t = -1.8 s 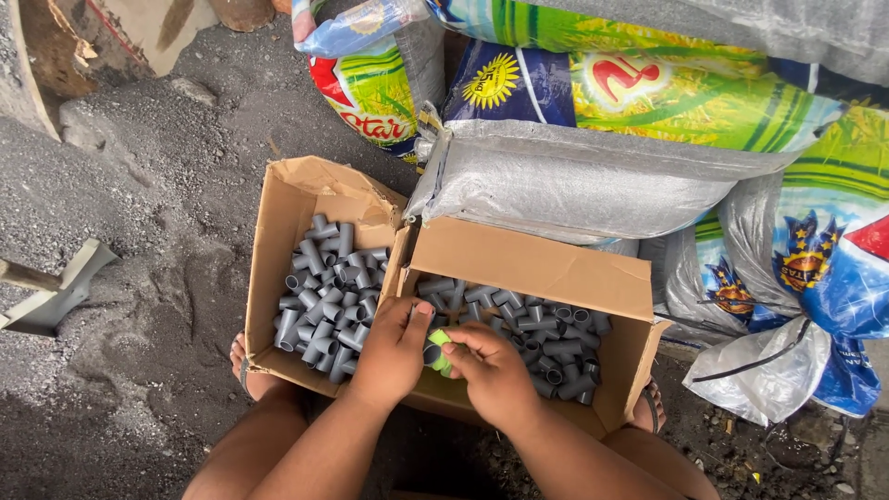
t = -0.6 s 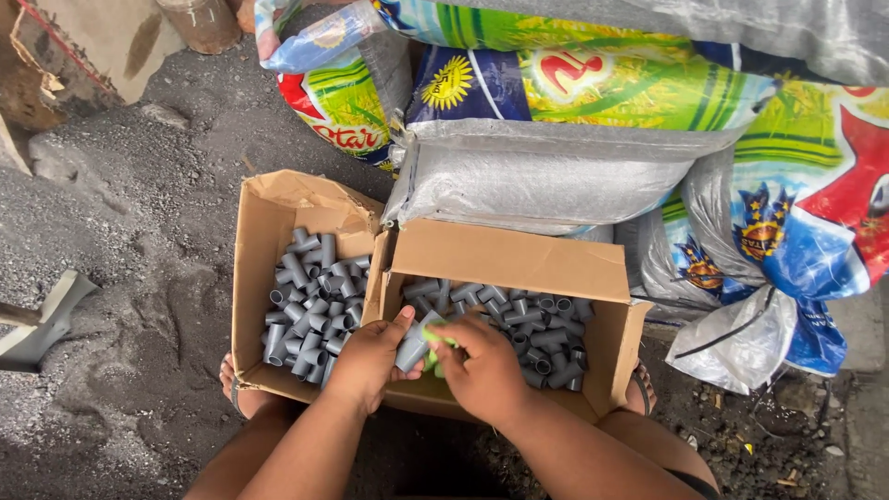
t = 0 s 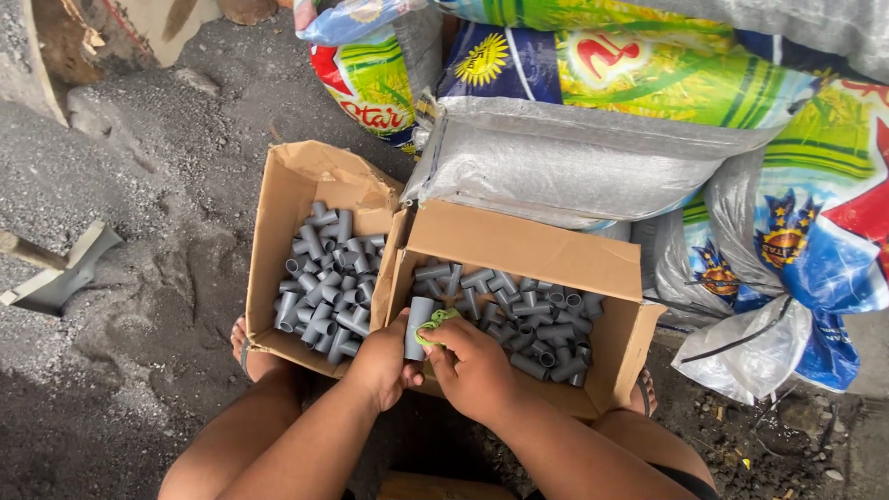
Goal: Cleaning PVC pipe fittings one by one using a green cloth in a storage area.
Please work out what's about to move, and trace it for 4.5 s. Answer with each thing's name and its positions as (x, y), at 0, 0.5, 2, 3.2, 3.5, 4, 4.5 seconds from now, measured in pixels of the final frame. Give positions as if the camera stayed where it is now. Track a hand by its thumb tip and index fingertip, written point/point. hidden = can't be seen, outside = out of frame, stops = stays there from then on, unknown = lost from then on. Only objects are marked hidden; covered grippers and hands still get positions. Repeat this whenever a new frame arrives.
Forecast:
green cloth: (435, 328) (409, 341) (564, 329) (653, 360) (656, 353) (705, 310) (694, 321)
gray PVC tee fitting: (418, 328) (367, 325) (315, 289) stops
left hand: (407, 308)/(423, 335) (326, 319)/(351, 335) (569, 354)/(564, 322) (585, 302)/(580, 292) (538, 349)/(535, 347) (480, 360)/(507, 332) (494, 353)/(492, 325)
right hand: (428, 344)/(420, 334) (399, 355)/(393, 342) (566, 347)/(565, 338) (664, 369)/(616, 302) (682, 366)/(603, 326) (766, 332)/(770, 300) (758, 332)/(762, 328)

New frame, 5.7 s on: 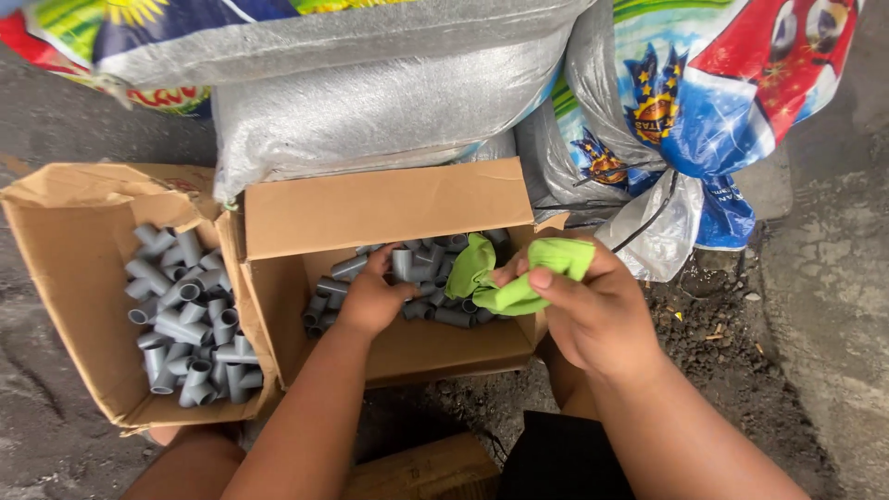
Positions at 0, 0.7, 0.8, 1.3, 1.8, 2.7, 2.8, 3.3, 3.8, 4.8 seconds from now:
green cloth: (517, 275) (401, 376) (374, 392) (328, 325) (354, 275) (320, 297) (337, 296) (329, 323) (346, 311) (345, 315)
gray PVC tee fitting: (403, 267) (341, 370) (314, 373) (286, 349) (306, 322) (273, 339) (273, 348) (228, 330) (296, 321) (302, 293)
left hand: (415, 287)/(397, 243) (355, 366)/(344, 305) (329, 368)/(315, 309) (312, 344)/(296, 290) (335, 323)/(324, 291) (294, 345)/(296, 282) (295, 354)/(300, 290) (218, 306)/(219, 265) (298, 308)/(286, 282) (329, 301)/(295, 298)
right hand: (531, 276)/(528, 264) (402, 350)/(398, 361) (382, 339)/(374, 362) (313, 319)/(350, 333) (341, 264)/(370, 271) (365, 308)/(343, 266) (356, 334)/(333, 253) (334, 301)/(343, 302) (330, 296)/(337, 280) (347, 305)/(335, 294)

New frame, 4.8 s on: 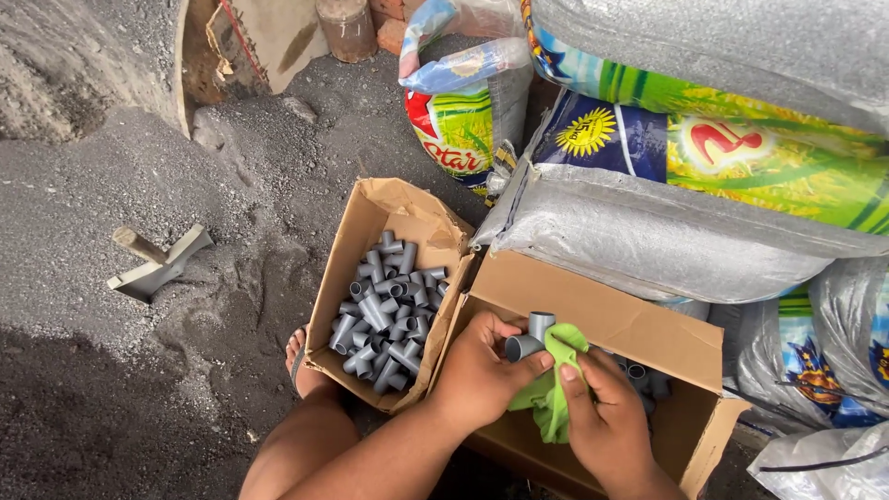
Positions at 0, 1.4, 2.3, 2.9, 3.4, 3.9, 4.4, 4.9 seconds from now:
green cloth: (556, 375) (547, 370) (534, 382) (536, 383) (548, 371) (542, 386) (543, 391) (555, 371)
gray PVC tee fitting: (529, 340) (533, 337) (520, 343) (527, 340) (519, 350) (513, 358) (517, 378) (531, 352)
left hand: (548, 358)/(521, 341) (532, 367)/(537, 307) (519, 336)/(522, 319) (516, 333)/(523, 304) (505, 326)/(523, 321) (517, 347)/(517, 330) (533, 412)/(530, 359) (534, 378)/(529, 324)
right hand: (567, 369)/(549, 355) (548, 370)/(553, 351) (545, 365)/(544, 349) (535, 390)/(528, 361) (557, 367)/(556, 338) (552, 360)/(549, 341) (538, 358)/(535, 359) (575, 341)/(557, 340)

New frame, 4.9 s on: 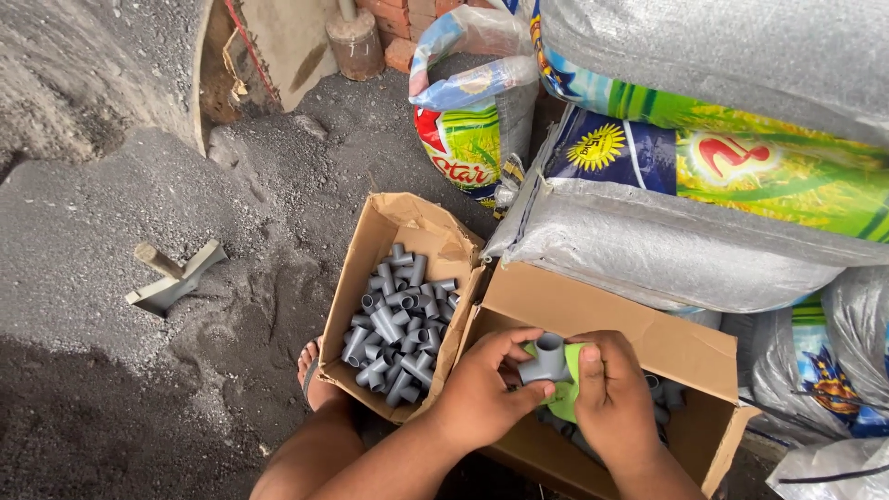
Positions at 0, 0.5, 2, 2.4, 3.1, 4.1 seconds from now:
green cloth: (569, 379) (575, 385) (536, 390) (543, 386) (551, 374) (556, 382)
gray PVC tee fitting: (545, 361) (544, 369) (507, 362) (513, 358) (517, 354) (529, 359)
left hand: (548, 387)/(542, 333) (547, 389)/(549, 349) (517, 343)/(503, 323) (532, 358)/(518, 335) (530, 370)/(521, 331) (531, 372)/(535, 326)
right hand: (589, 349)/(570, 349) (592, 367)/(588, 364) (533, 389)/(527, 363) (537, 379)/(534, 363) (551, 362)/(553, 339) (559, 361)/(555, 351)

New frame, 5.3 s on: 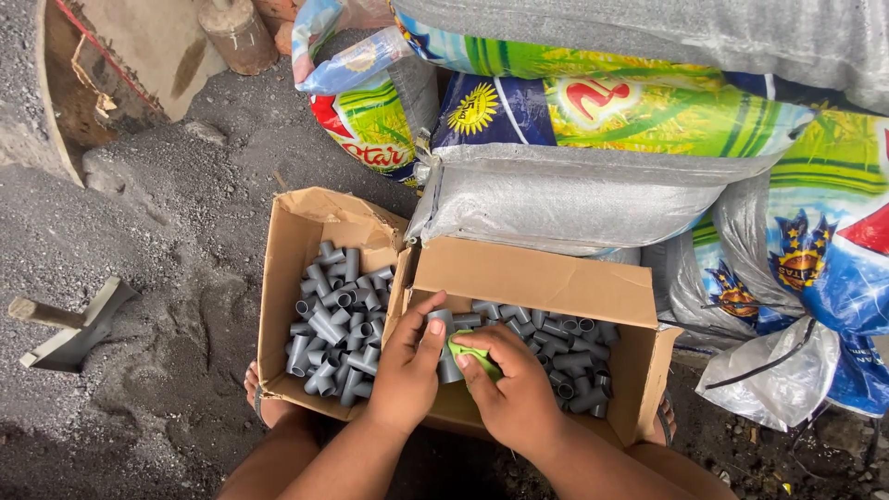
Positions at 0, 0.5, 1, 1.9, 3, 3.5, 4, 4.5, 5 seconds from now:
green cloth: (474, 357) (476, 345) (464, 368) (480, 373) (478, 367) (489, 370) (492, 350) (492, 354) (513, 343)
gray PVC tee fitting: (446, 344) (449, 343) (446, 338) (450, 362) (446, 365) (462, 357) (482, 326) (467, 328) (482, 331)
left hand: (438, 323)/(442, 297) (440, 326)/(448, 304) (436, 323)/(441, 308) (439, 314)/(461, 324) (453, 314)/(455, 335) (470, 331)/(476, 331) (461, 329)/(480, 339) (463, 330)/(478, 333) (479, 343)/(489, 316)
right hand: (463, 357)/(452, 340) (463, 352)/(461, 321) (448, 372)/(444, 348) (473, 355)/(469, 334) (471, 361)/(477, 322) (489, 340)/(485, 341) (475, 362)/(479, 342) (494, 333)/(499, 317) (506, 335)/(508, 320)

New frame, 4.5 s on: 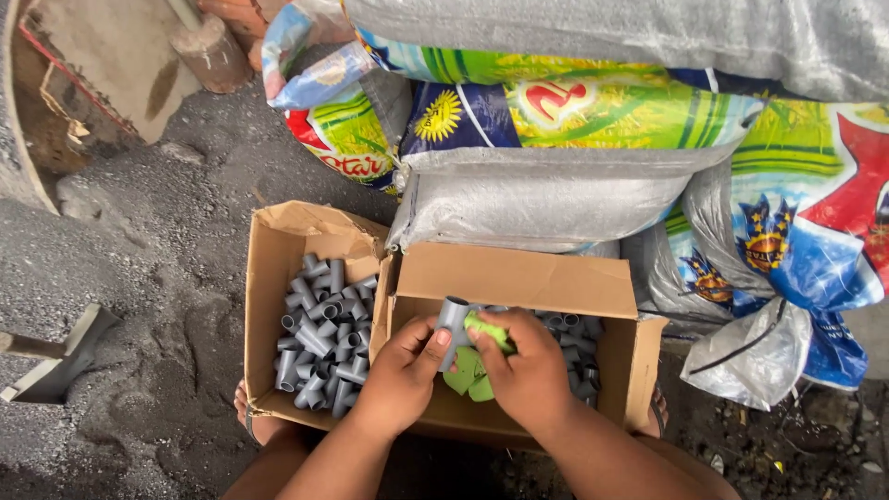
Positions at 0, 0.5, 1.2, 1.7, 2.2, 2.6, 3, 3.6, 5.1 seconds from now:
green cloth: (476, 354) (495, 341) (469, 360) (482, 359) (492, 349) (469, 339) (468, 347) (473, 349) (481, 362)
gray PVC tee fitting: (450, 331) (464, 332) (447, 324) (451, 325) (471, 340) (450, 338) (453, 340) (455, 342) (457, 356)
left hand: (445, 333)/(462, 335) (461, 344)/(471, 316) (443, 330)/(458, 323) (444, 332)/(456, 320) (455, 343)/(469, 331) (431, 321)/(447, 339) (436, 321)/(448, 339) (436, 325)/(452, 332) (469, 363)/(470, 338)
right hand: (477, 334)/(481, 317) (488, 334)/(489, 319) (473, 356)/(472, 330) (486, 338)/(487, 315) (493, 329)/(487, 311) (474, 355)/(464, 341) (479, 352)/(465, 339) (479, 347)/(475, 335) (479, 334)/(467, 330)

